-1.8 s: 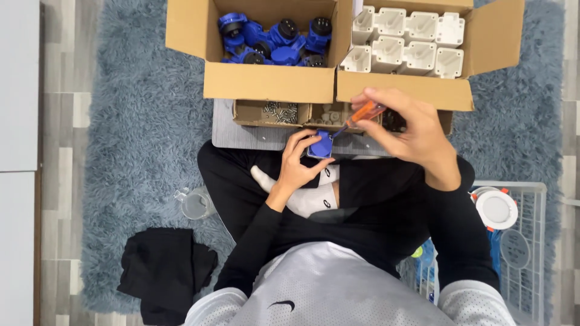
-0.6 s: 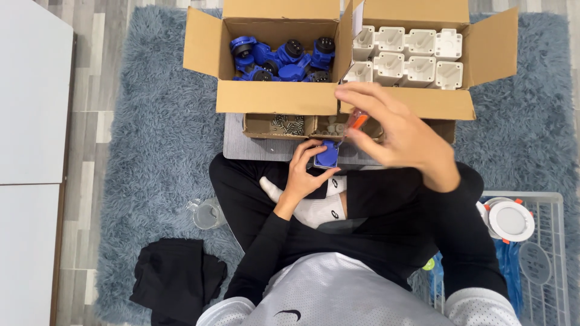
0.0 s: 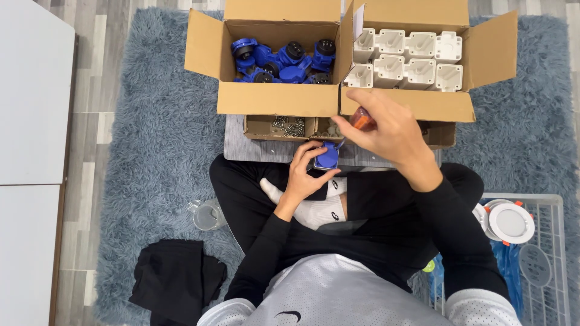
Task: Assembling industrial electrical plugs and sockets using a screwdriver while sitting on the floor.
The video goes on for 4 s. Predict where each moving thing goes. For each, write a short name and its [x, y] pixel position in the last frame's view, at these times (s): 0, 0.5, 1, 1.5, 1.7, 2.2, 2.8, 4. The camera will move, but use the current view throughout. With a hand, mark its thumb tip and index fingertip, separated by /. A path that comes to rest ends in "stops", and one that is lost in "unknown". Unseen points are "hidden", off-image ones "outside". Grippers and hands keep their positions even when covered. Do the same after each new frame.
orange-handled screwdriver: [359, 122] [354, 129] [353, 130] [351, 130] [352, 131] [350, 130] [352, 133] [368, 125]
right hand: [335, 117]/[346, 90] [357, 139]/[338, 105] [336, 130]/[335, 100] [340, 137]/[333, 113] [329, 130]/[336, 103] [348, 139]/[334, 107] [361, 142]/[336, 109] [370, 124]/[394, 98]

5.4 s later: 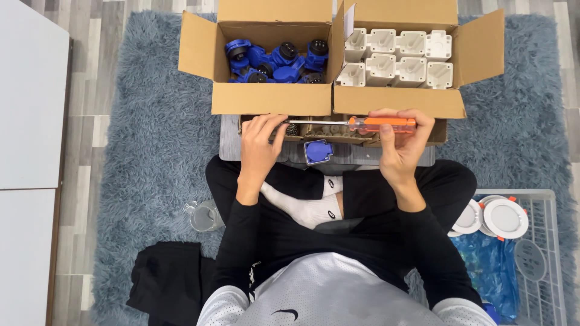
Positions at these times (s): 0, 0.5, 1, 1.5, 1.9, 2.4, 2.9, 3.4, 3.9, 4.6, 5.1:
orange-handled screwdriver: [361, 124] [364, 124] [368, 126] [369, 131] [376, 128] [375, 132] [351, 150] [267, 139] [277, 123] [302, 129] [307, 131]
small metal screw: hidden [289, 121] [285, 125] [285, 130] [292, 134] [293, 138] hidden hidden hidden hidden hidden
left hand: [288, 123]/[289, 117] [280, 122]/[284, 121] [280, 128]/[279, 123] [279, 130]/[279, 125] [290, 135]/[288, 131] [308, 145]/[298, 128] [341, 159]/[348, 140] [279, 148]/[238, 125] [289, 132]/[260, 111] [305, 128]/[308, 111] [307, 132]/[317, 114]
right hand: [381, 123]/[398, 114] [387, 121]/[403, 115] [399, 124]/[412, 115] [398, 128]/[413, 122] [405, 124]/[423, 114] [403, 126]/[422, 114] [337, 161]/[362, 127] [321, 162]/[330, 142] [308, 162]/[320, 148] [309, 164]/[320, 154] [310, 164]/[321, 154]

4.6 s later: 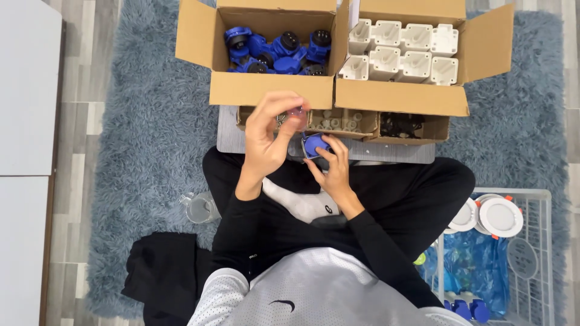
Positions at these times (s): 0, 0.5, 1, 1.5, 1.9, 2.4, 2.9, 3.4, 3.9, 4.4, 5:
orange-handled screwdriver: [298, 119] [304, 121] [302, 123] [303, 124] [304, 124] [306, 122] [306, 121] [306, 121] [307, 121] [307, 120] [308, 126]
left hand: [302, 118]/[305, 101] [303, 123]/[315, 104] [301, 122]/[312, 100] [304, 124]/[315, 101] [308, 123]/[318, 101] [310, 122]/[321, 100] [308, 121]/[318, 98] [307, 122]/[316, 98] [310, 122]/[320, 100] [315, 125]/[318, 101] [326, 129]/[320, 104]

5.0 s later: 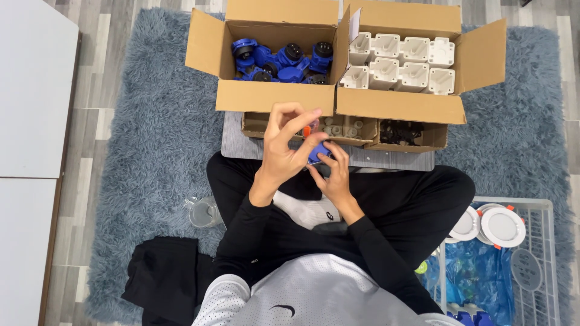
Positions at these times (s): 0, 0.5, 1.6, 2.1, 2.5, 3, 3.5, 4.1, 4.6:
orange-handled screwdriver: [309, 129] [310, 128] [312, 128] [312, 129] [311, 133] [239, 116] [258, 124] [244, 142] [246, 174]
left hand: [327, 132]/[321, 107] [325, 133]/[318, 108] [313, 129]/[324, 108] [313, 129]/[325, 109] [313, 135]/[322, 114] [249, 124]/[205, 101] [266, 125]/[240, 113] [251, 144]/[212, 148] [246, 179]/[188, 171]
right hand: [307, 164]/[319, 153] [307, 163]/[319, 153] [306, 163]/[319, 152] [307, 164]/[319, 153] [308, 166]/[319, 155] [307, 168]/[320, 157] [306, 168]/[317, 158] [308, 168]/[319, 157] [321, 165]/[322, 148]

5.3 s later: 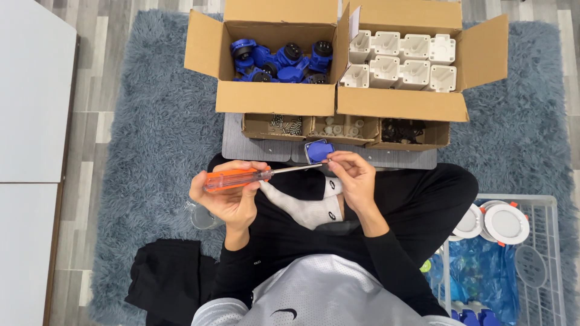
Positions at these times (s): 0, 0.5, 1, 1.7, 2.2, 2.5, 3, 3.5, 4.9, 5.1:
orange-handled screwdriver: [257, 176] [259, 173] [262, 169] [270, 156] [304, 157] [315, 161] [317, 161] [317, 166] [318, 165] [319, 161]
left hand: [258, 180]/[200, 169] [258, 177]/[201, 164] [262, 174]/[204, 159] [277, 161]/[235, 140] [323, 171]/[312, 144] [315, 164]/[328, 149] [316, 164]/[329, 147] [325, 175]/[331, 149] [332, 170]/[330, 147] [320, 164]/[332, 144]
right hand: [330, 162]/[332, 156] [333, 166]/[337, 162] [327, 172]/[332, 156] [314, 163]/[318, 146] [312, 165]/[324, 148] stops

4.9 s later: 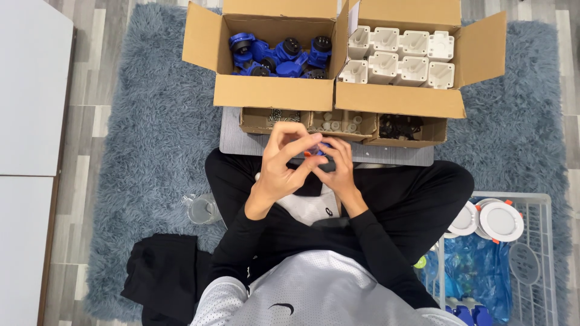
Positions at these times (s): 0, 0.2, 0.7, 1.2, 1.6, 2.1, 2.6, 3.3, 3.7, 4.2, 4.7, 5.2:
orange-handled screwdriver: [310, 152] [311, 148] [311, 149] [311, 152] [312, 151] [313, 152] [315, 150] [315, 149] [319, 148] [321, 149] [320, 143] [326, 151]
left hand: [323, 158]/[322, 134] [312, 151]/[324, 131] [311, 151]/[323, 134] [326, 160]/[325, 133] [320, 160]/[324, 133] [325, 159]/[324, 134] [324, 157]/[325, 135] [309, 151]/[325, 133] [317, 154]/[328, 135] [328, 156]/[332, 133] [315, 148]/[328, 129] [330, 161]/[333, 133]

